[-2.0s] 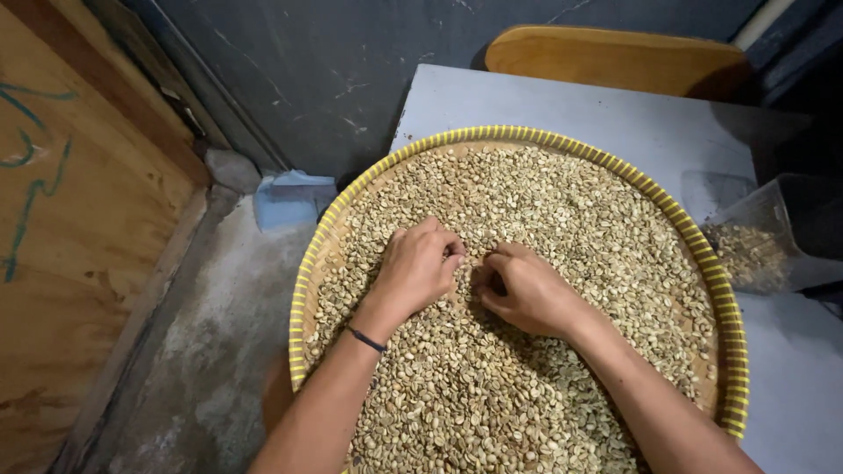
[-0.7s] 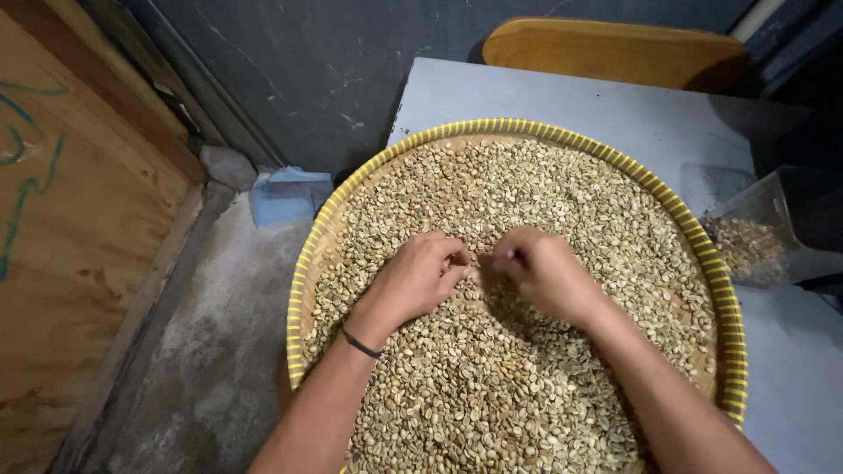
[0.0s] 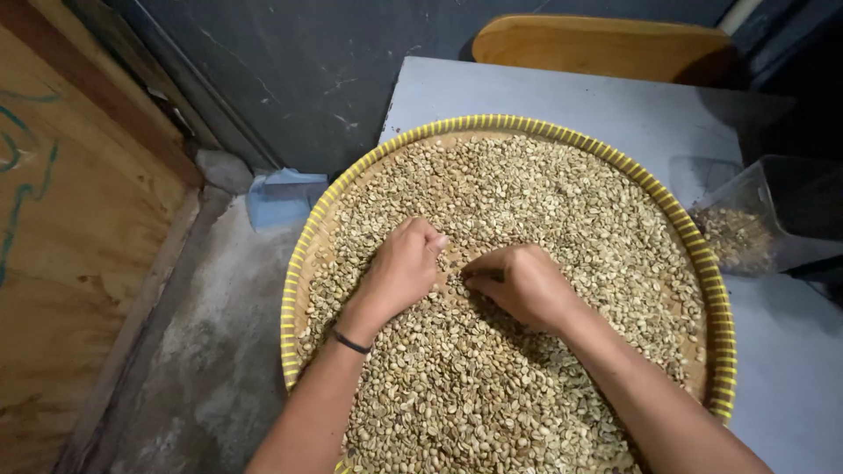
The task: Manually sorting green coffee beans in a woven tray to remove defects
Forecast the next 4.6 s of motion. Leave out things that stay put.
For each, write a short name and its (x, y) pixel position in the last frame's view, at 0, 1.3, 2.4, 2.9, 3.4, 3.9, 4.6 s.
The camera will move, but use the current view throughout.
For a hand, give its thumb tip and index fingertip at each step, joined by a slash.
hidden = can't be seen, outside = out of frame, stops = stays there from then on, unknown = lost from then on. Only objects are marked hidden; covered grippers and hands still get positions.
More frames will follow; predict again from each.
left hand: (442, 244)/(436, 251) (437, 220)/(443, 224) (434, 291)/(436, 293) (423, 255)/(424, 261) (402, 233)/(412, 231) (412, 268)/(412, 274) (426, 254)/(418, 258)
right hand: (472, 291)/(466, 282) (485, 255)/(487, 252) (481, 284)/(472, 282) (455, 322)/(449, 313) (487, 260)/(489, 252) (471, 272)/(456, 267) (459, 287)/(458, 284)

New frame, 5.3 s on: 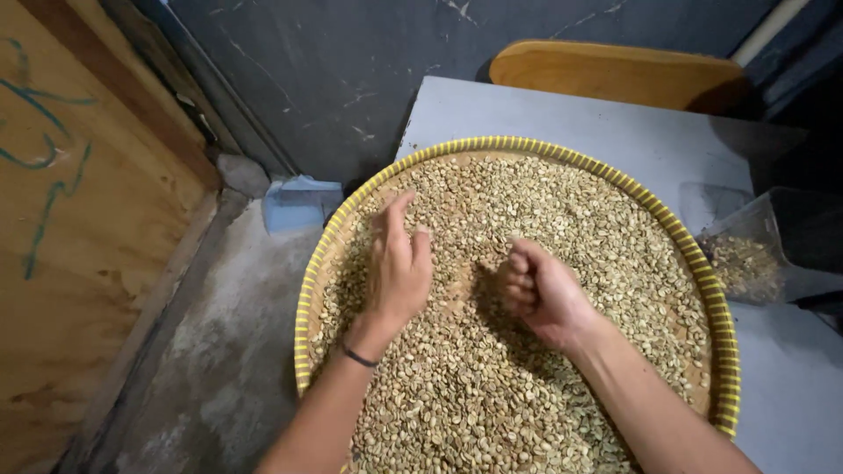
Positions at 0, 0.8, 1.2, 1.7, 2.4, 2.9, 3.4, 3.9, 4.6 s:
left hand: (416, 227)/(410, 193) (591, 349)/(561, 300) (441, 269)/(459, 251) (451, 266)/(461, 257) (446, 265)/(448, 262) (456, 253)/(455, 251) (459, 260)/(465, 260) (455, 272)/(460, 257) (434, 215)/(444, 221)
right hand: (521, 236)/(529, 269) (536, 244)/(538, 251) (532, 267)/(533, 259) (487, 285)/(483, 278) (482, 293)/(486, 288) (535, 240)/(534, 252) (517, 257)/(510, 245) (512, 269)/(515, 266) (497, 266)/(502, 261)

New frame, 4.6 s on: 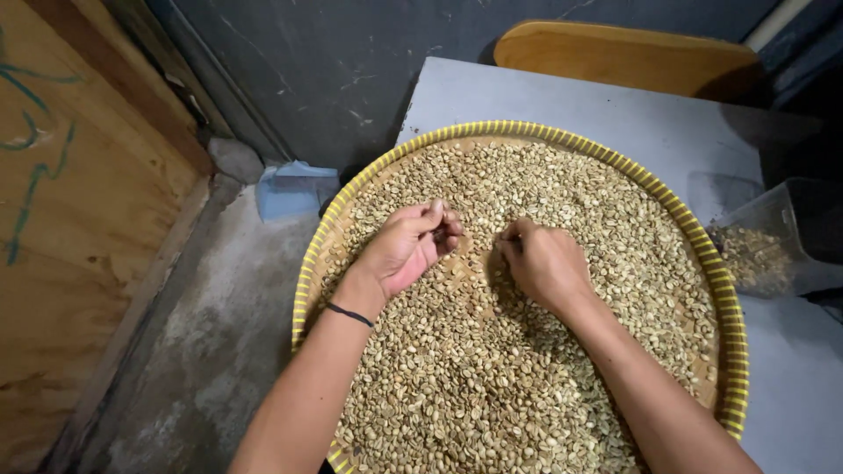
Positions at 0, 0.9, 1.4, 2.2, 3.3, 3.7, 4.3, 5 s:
left hand: (440, 202)/(450, 209) (452, 234)/(459, 231) (436, 236)/(438, 242) (416, 271)/(416, 278) (420, 260)/(429, 262) (435, 279)/(438, 276) (440, 258)/(439, 264) (439, 242)/(449, 231)
right hand: (503, 256)/(507, 251) (514, 252)/(496, 255) (471, 233)/(465, 229) (472, 263)/(460, 262) (490, 238)/(478, 238) (510, 240)/(512, 234) (480, 276)/(474, 268) (484, 261)/(481, 255)

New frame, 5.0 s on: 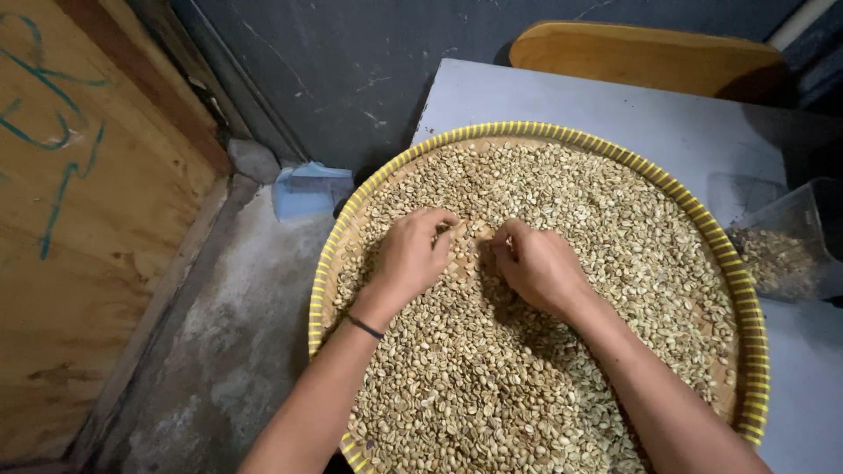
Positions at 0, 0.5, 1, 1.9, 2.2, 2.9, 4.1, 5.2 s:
left hand: (452, 240)/(462, 229) (464, 247)/(461, 245) (424, 203)/(432, 211) (444, 251)/(446, 242) (448, 245)/(443, 247) (459, 263)/(457, 275) (433, 294)/(439, 293) (427, 291)/(435, 284)
right hand: (496, 259)/(493, 254) (492, 249)/(483, 237) (481, 249)/(474, 247) (493, 249)/(501, 250) (535, 207)/(523, 221) (502, 267)/(499, 262) (464, 316)/(455, 311) (459, 322)/(452, 314)

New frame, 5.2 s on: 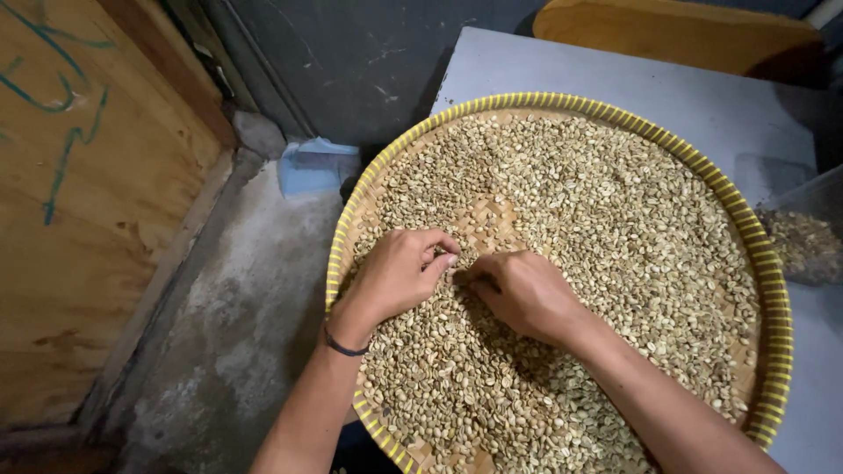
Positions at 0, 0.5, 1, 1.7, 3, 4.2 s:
left hand: (449, 262)/(456, 256) (457, 277)/(462, 275) (451, 240)/(457, 251) (468, 281)/(471, 279) (479, 283)/(481, 284) (501, 267)/(498, 267)
right hand: (478, 296)/(470, 288) (536, 242)/(529, 244) (494, 282)/(494, 273) (538, 278)/(527, 278) (526, 257)/(515, 256) (567, 223)/(557, 225)

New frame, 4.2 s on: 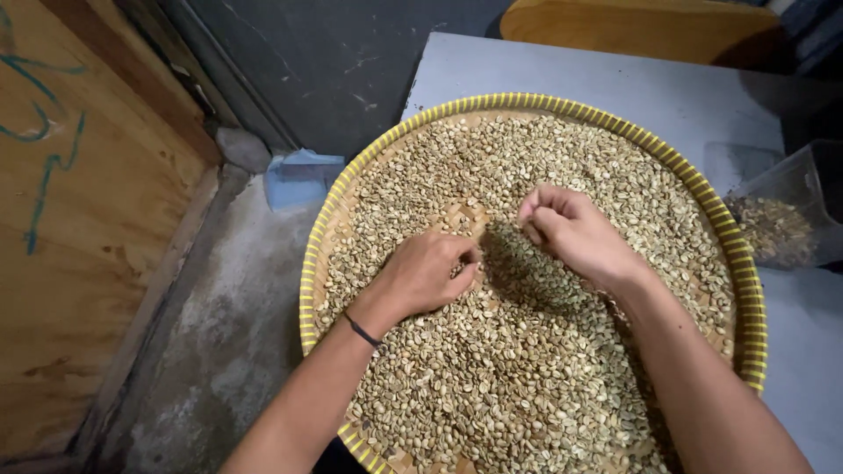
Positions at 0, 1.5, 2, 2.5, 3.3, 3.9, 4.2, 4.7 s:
left hand: (471, 271)/(470, 271) (462, 272)/(455, 274) (448, 237)/(454, 230) (541, 281)/(540, 278) (453, 154)/(464, 165) (457, 231)/(464, 226) (457, 231)/(456, 237) (452, 190)/(458, 197)
right hand: (534, 223)/(523, 226) (494, 276)/(485, 267) (496, 278)/(510, 267) (576, 190)/(560, 200) (553, 219)/(536, 221) (530, 197)/(523, 216) (505, 222)/(496, 218) (492, 247)/(495, 235)

